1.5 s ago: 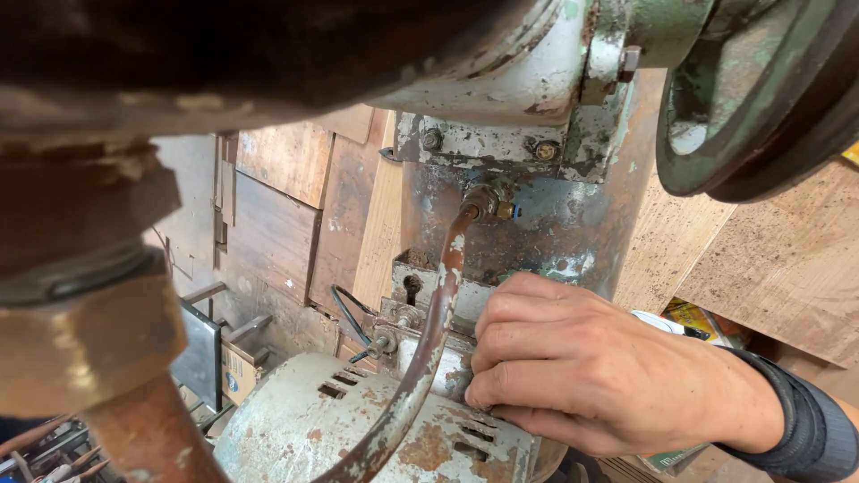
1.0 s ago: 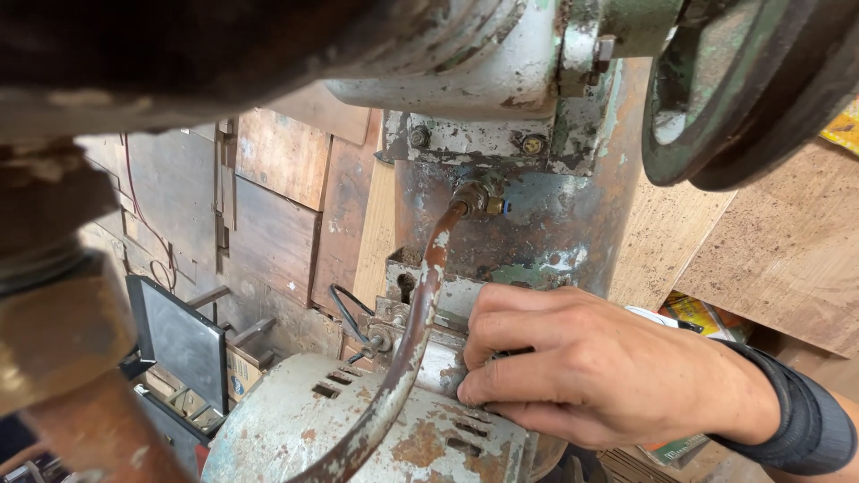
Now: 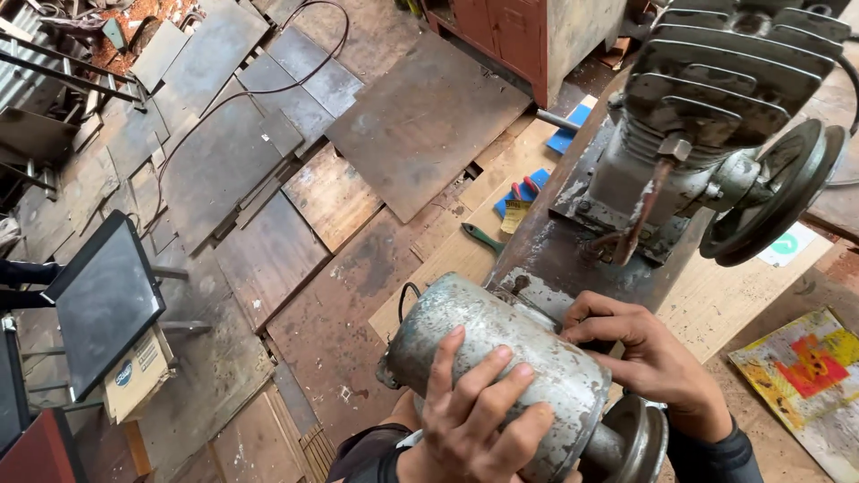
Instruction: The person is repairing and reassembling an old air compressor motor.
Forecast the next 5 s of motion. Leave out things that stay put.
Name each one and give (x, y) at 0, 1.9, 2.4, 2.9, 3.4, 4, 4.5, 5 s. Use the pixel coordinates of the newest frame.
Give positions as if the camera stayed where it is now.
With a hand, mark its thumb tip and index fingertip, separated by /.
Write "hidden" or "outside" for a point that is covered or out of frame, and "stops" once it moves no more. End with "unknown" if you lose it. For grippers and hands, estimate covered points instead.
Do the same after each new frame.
right hand: (573, 359)/(558, 343) (583, 293)/(585, 262) (584, 315)/(580, 292) (588, 313)/(581, 294) (568, 303)/(558, 291) (556, 315)/(543, 301) (557, 322)/(539, 306) (554, 317)/(533, 299)

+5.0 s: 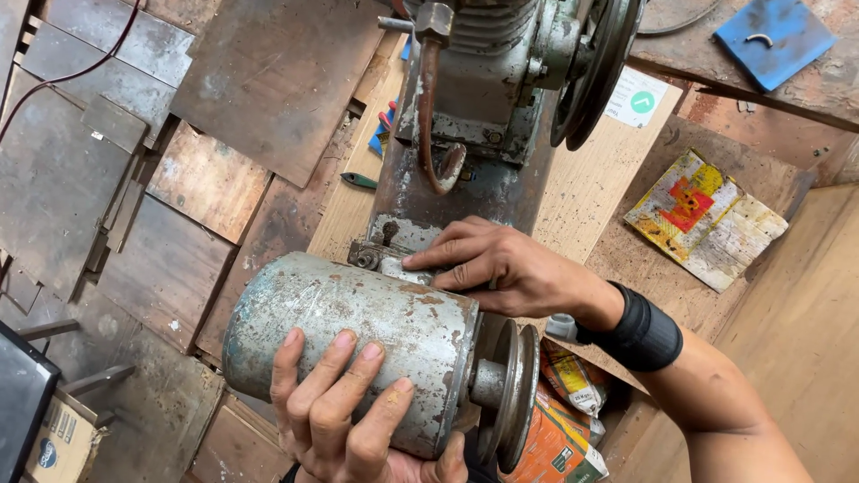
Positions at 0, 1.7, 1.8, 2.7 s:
left hand: (458, 432)/(400, 384) (461, 455)/(416, 358) (468, 459)/(423, 352) (440, 464)/(458, 401)
right hand: (459, 311)/(426, 294) (533, 323)/(531, 298) (551, 323)/(550, 294) unknown

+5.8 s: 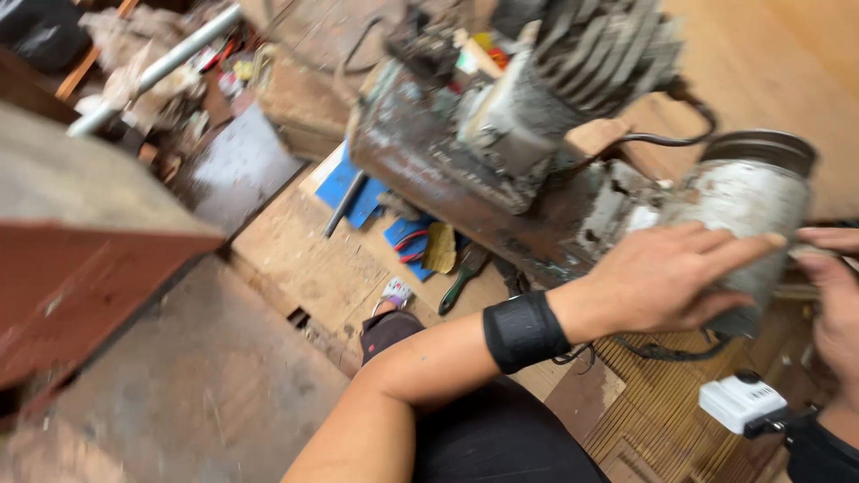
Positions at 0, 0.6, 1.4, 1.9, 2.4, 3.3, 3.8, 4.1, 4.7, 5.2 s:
small metal bolt: hidden (760, 246) (651, 194) hidden hidden hidden hidden hidden hidden hidden
left hand: (748, 301)/(772, 238) (747, 258)/(765, 239) (650, 201)/(661, 186) (656, 209)/(660, 196) (657, 211)/(659, 202) (654, 213)/(655, 204) (649, 211)/(655, 205) (653, 215)/(654, 208) (650, 211)/(656, 203) (649, 209)/(654, 206)
right hand: (818, 262)/(812, 261) (755, 253)/(770, 246) (733, 235)/(758, 228) (733, 238)/(753, 228) (735, 244)/(749, 239) (738, 244)/(754, 234) (733, 247)/(751, 236) stops

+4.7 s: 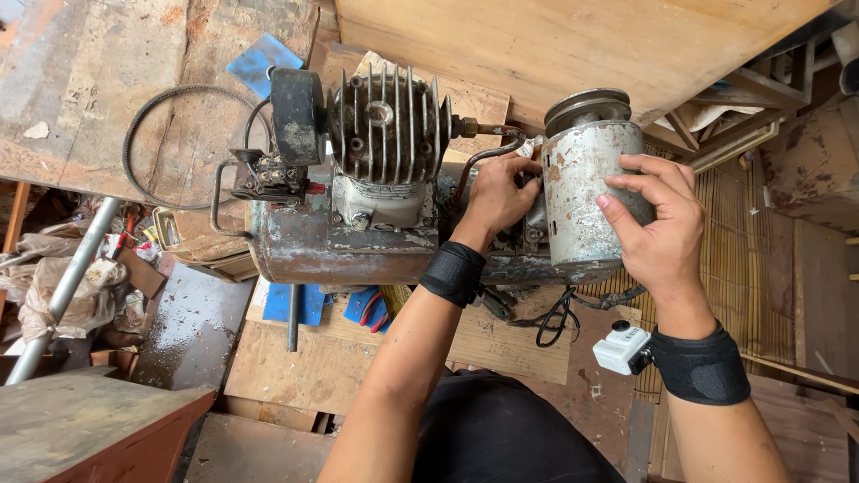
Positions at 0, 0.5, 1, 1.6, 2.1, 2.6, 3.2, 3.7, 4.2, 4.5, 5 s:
left hand: (537, 182)/(540, 172) (537, 179)/(541, 174) (538, 180)/(541, 172) (545, 185)/(540, 172) (543, 181)/(539, 172) (549, 183)/(544, 164) (520, 199)/(521, 180) (546, 260)/(533, 233) (472, 286)/(478, 271) (398, 232)/(386, 211) (398, 212)/(387, 200)

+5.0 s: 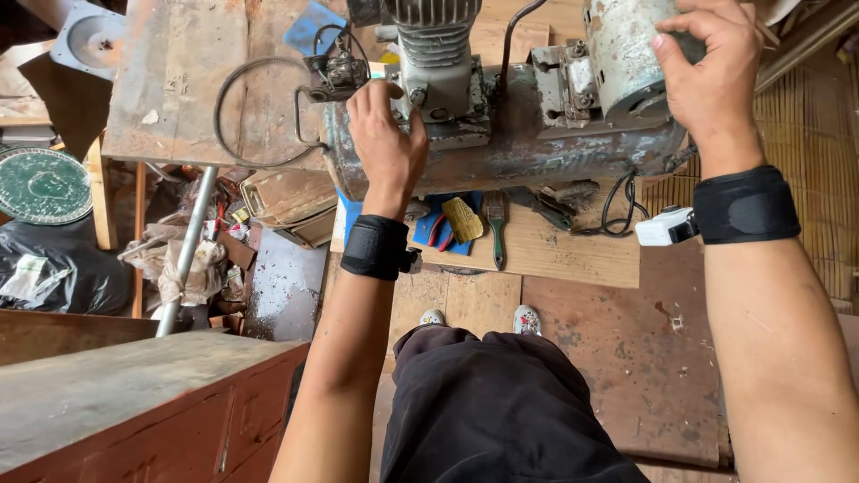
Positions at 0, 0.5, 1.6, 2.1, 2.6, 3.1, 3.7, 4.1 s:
dark metal pincer pliers: (591, 231) (591, 231) (584, 241) (570, 257) (532, 238) (504, 207) (504, 185) (513, 178)
left hand: (414, 113)/(401, 101) (432, 113)/(396, 69) (383, 250)/(360, 242) (354, 272)/(336, 270) (359, 218)/(342, 206) (415, 188)/(407, 166) (408, 43)/(400, 28) (493, 43)/(447, 5)
right hand: (667, 54)/(664, 37) (697, 123)/(697, 119) (592, 257)/(594, 232) (581, 255)/(581, 248) (546, 258)/(547, 258) (505, 242)/(508, 236) (510, 209)/(508, 221) (522, 199)/(508, 219)

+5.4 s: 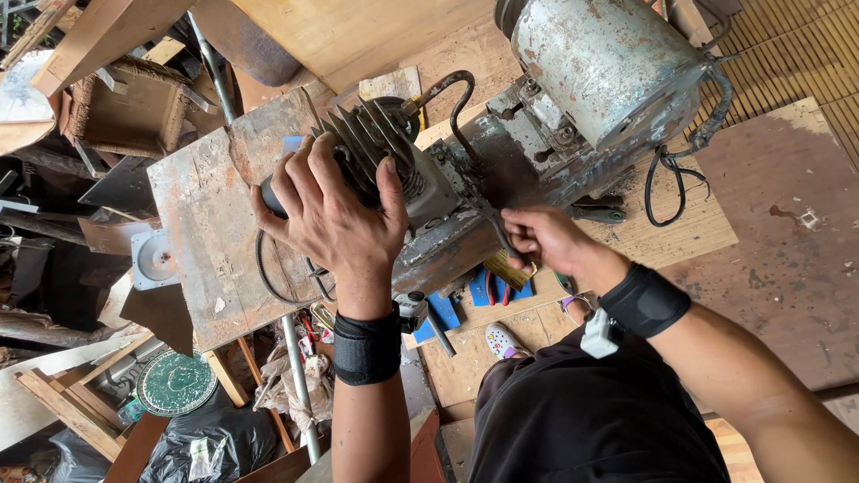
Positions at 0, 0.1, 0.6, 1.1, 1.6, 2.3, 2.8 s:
dark metal pincer pliers: (495, 223) (501, 220) (483, 233) (498, 227) (483, 237) (483, 238) (472, 237)
left hand: (385, 154)/(332, 137) (385, 155)/(332, 138) (382, 161)/(329, 145) (383, 164)/(328, 148) (383, 167)/(325, 149) (381, 173)/(330, 161) (366, 190)/(322, 177)
right hand: (509, 210)/(522, 235) (511, 203)/(524, 225) (499, 226)/(510, 252) (506, 211)/(526, 232) (496, 224)/(512, 249) (491, 224)/(513, 251) (483, 233)/(497, 262)

